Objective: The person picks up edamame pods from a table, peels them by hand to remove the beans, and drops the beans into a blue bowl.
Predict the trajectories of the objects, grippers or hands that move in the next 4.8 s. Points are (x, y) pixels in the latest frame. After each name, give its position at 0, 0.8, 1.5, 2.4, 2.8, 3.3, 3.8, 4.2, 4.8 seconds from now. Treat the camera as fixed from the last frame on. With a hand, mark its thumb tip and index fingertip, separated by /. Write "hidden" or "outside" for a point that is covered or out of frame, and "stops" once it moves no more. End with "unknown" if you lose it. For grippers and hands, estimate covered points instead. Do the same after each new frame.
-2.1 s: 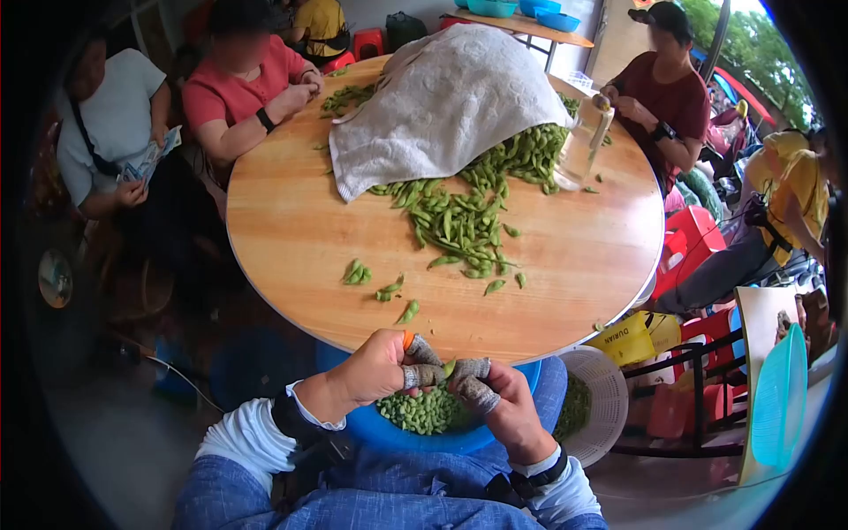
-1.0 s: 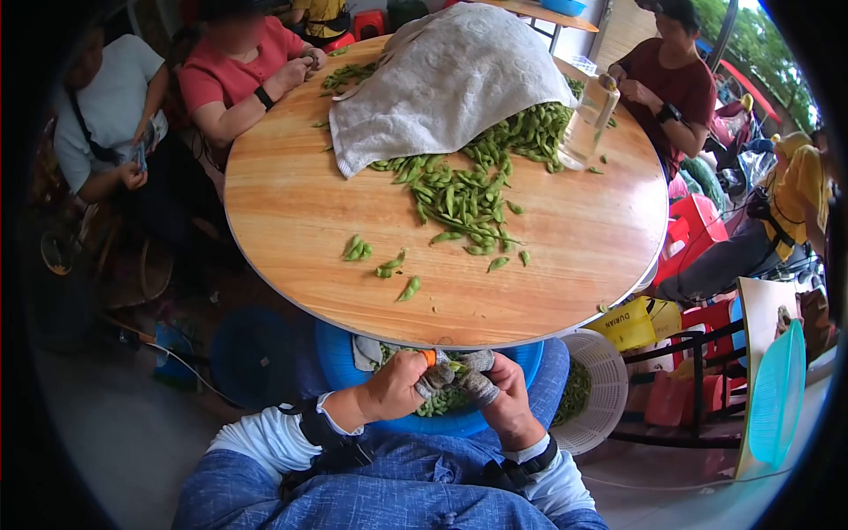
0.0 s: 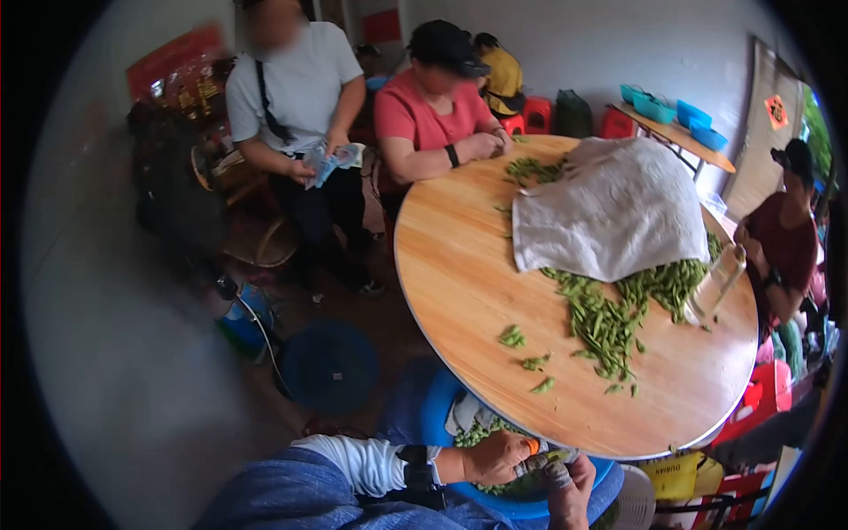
green edamame pod: (547, 458) (518, 461) (617, 515) hidden hidden hidden hidden hidden hidden
green edamame pod: (583, 354) (583, 354) (583, 354) (582, 417) (561, 447) (558, 451) stops
left hand: (525, 464)/(542, 448) (512, 459)/(521, 460) (532, 449)/(544, 446) (582, 420)/(585, 407) (552, 449)/(556, 444) (534, 457)/(550, 446) (541, 460)/(547, 457) (546, 460)/(540, 461) (540, 462)/(537, 459)
right hand: (554, 466)/(550, 461) (517, 478)/(518, 474) (624, 509)/(624, 508) (588, 452)/(587, 432) (572, 463)/(578, 442) (584, 456)/(578, 444) (577, 461)/(575, 452) (570, 471)/(564, 464) (566, 466)/(561, 463)

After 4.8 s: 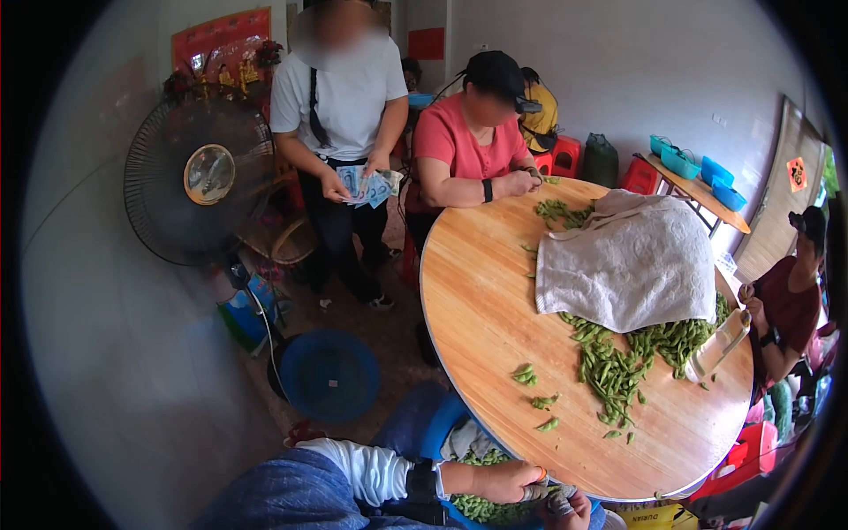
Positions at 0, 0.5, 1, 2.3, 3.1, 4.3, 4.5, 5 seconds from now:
green edamame pod: (551, 492) (557, 486) (556, 486) (546, 488) (538, 488) (539, 489) (584, 514) hidden
left hand: (537, 495)/(534, 492) (549, 487)/(553, 481) (549, 486)/(547, 488) (540, 489)/(530, 499) (533, 492)/(548, 490) (508, 496)/(525, 492) (496, 505)/(517, 497) (576, 376)/(583, 367)
right hand: (563, 500)/(559, 497) (563, 501)/(559, 496) (559, 500)/(556, 497) (553, 499)/(550, 497) (543, 494)/(546, 487) (548, 501)/(544, 503) (593, 518)/(596, 514) outside

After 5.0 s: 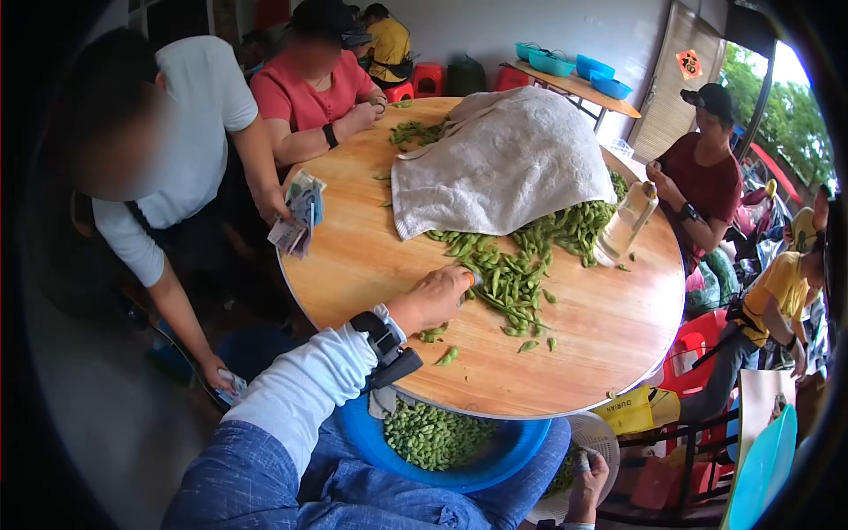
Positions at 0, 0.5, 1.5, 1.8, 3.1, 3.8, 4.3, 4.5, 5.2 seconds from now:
green edamame pod: (476, 282) (476, 338) (476, 421) (477, 426) (475, 430) (585, 475) hidden hidden hidden
green edamame pod: hidden hidden hidden hidden hidden hidden hidden (474, 279) (495, 412)
left hand: (461, 296)/(466, 284) (470, 341)/(470, 334) (474, 426)/(462, 419) (463, 437)/(456, 427) (460, 436)/(468, 427) (463, 382)/(471, 371) (470, 280)/(475, 280) (471, 271)/(472, 270) (484, 413)/(485, 414)
right hand: (581, 454)/(580, 452) (508, 416)/(505, 402) (487, 422)/(480, 420) (482, 425)/(477, 419) (478, 438)/(482, 430) (589, 469)/(588, 466) (560, 454)/(563, 447) (540, 438)/(542, 426) (499, 425)/(492, 412)

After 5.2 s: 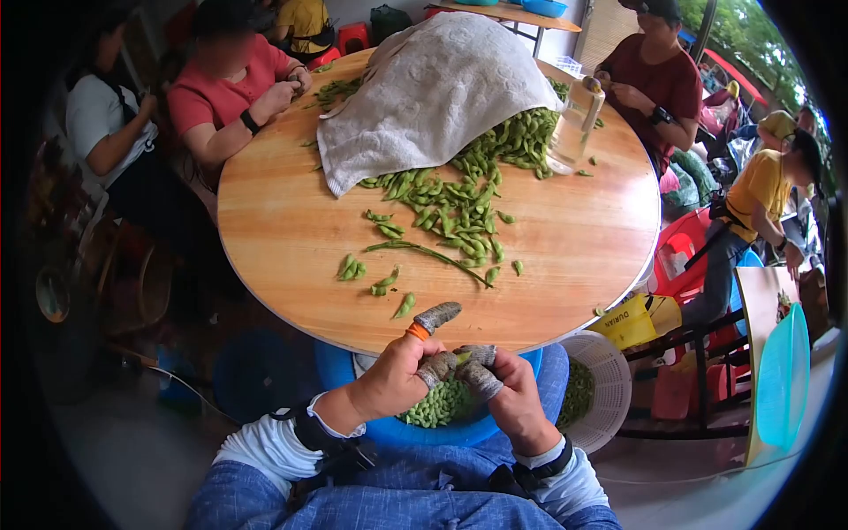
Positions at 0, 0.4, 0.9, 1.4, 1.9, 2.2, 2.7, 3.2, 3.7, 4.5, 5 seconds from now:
green edamame pod: (461, 358) (458, 359) (457, 358) (449, 376) (444, 368) (440, 375) (435, 391) (597, 389) hidden hidden hidden
green edamame pod: (386, 282) (386, 282) (386, 282) (386, 282) (386, 282) (386, 282) (386, 282) (388, 288) (406, 263) (450, 364) (449, 361)
left hand: (449, 361)/(452, 361) (447, 370)/(444, 332) (451, 365)/(449, 359) (453, 393)/(458, 377) (425, 369)/(447, 372) (438, 388)/(442, 377) (421, 396)/(428, 395) (383, 290)/(381, 278) (400, 276)/(397, 262) (440, 370)/(442, 355) (438, 366)/(439, 356)
right hand: (467, 372)/(458, 358) (465, 376)/(455, 361) (463, 372)/(454, 357) (468, 382)/(454, 369) (456, 383)/(445, 368) (450, 389)/(441, 378) (442, 401)/(439, 392) (600, 389)/(598, 384) (503, 374)/(498, 358) (456, 375)/(448, 357) (459, 377)/(448, 363)

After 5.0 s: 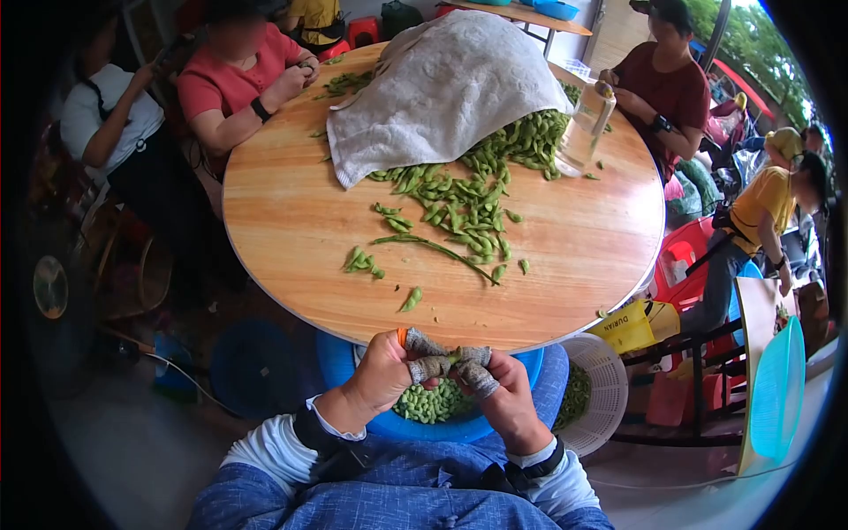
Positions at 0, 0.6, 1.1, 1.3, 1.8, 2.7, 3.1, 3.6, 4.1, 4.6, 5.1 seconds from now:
green edamame pod: (453, 356) (452, 359) (449, 359) (444, 369) (539, 385) hidden hidden hidden hidden hidden hidden
long thin green stem: (440, 248) (440, 248) (440, 248) (440, 248) (440, 248) (399, 262) (406, 272) (621, 302) hidden hidden hidden
green edamame pod: (354, 258) (354, 258) (354, 258) (354, 258) (354, 258) (357, 256) (356, 259) (312, 252) (453, 354) (457, 364) (451, 363)
left hand: (445, 361)/(446, 351) (445, 372)/(450, 352) (440, 371)/(445, 353) (436, 377)/(440, 363) (436, 406)/(444, 385) (362, 257)/(354, 248) (351, 260)/(353, 247) (319, 254)/(323, 244) (436, 367)/(432, 350) (448, 378)/(443, 359) (441, 379)/(445, 355)
right hand: (465, 373)/(454, 359) (461, 368)/(454, 350) (456, 374)/(452, 360) (454, 388)/(450, 371) (538, 390)/(537, 382) (448, 261)/(450, 262) (451, 276)/(454, 273) (617, 344)/(626, 328) (457, 371)/(446, 358) (467, 379)/(453, 364) (461, 368)/(453, 359)

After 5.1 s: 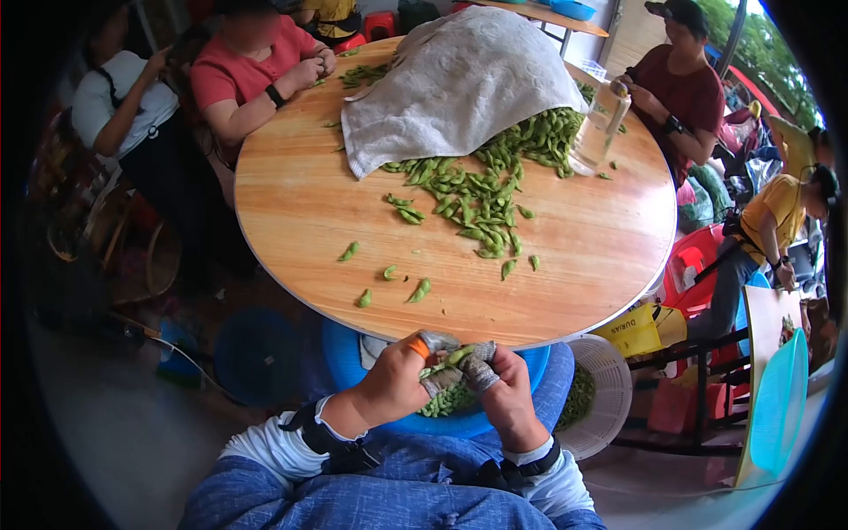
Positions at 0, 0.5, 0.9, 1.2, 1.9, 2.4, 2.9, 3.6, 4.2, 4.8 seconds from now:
green edamame pod: (457, 356) (452, 363) (445, 381) (557, 387) hidden hidden hidden hidden hidden hidden
green edamame pod: (348, 252) (348, 252) (348, 252) (348, 252) (426, 302) (455, 366) (467, 370) (464, 368) stops
left hand: (446, 372)/(452, 347) (443, 372)/(455, 349) (432, 386)/(447, 376) (425, 395)/(433, 374) (429, 307)/(429, 293) (453, 352)/(450, 369) (462, 370)/(452, 380) (445, 381)/(452, 360) (447, 357)/(458, 368) (456, 376)/(461, 363)
right hand: (467, 362)/(459, 352) (459, 377)/(452, 357) (460, 397)/(453, 387) (557, 391)/(556, 384) (461, 372)/(460, 335) (486, 375)/(478, 350) (482, 376)/(470, 367) (480, 373)/(472, 358) (474, 379)/(465, 360) (468, 377)/(457, 360)

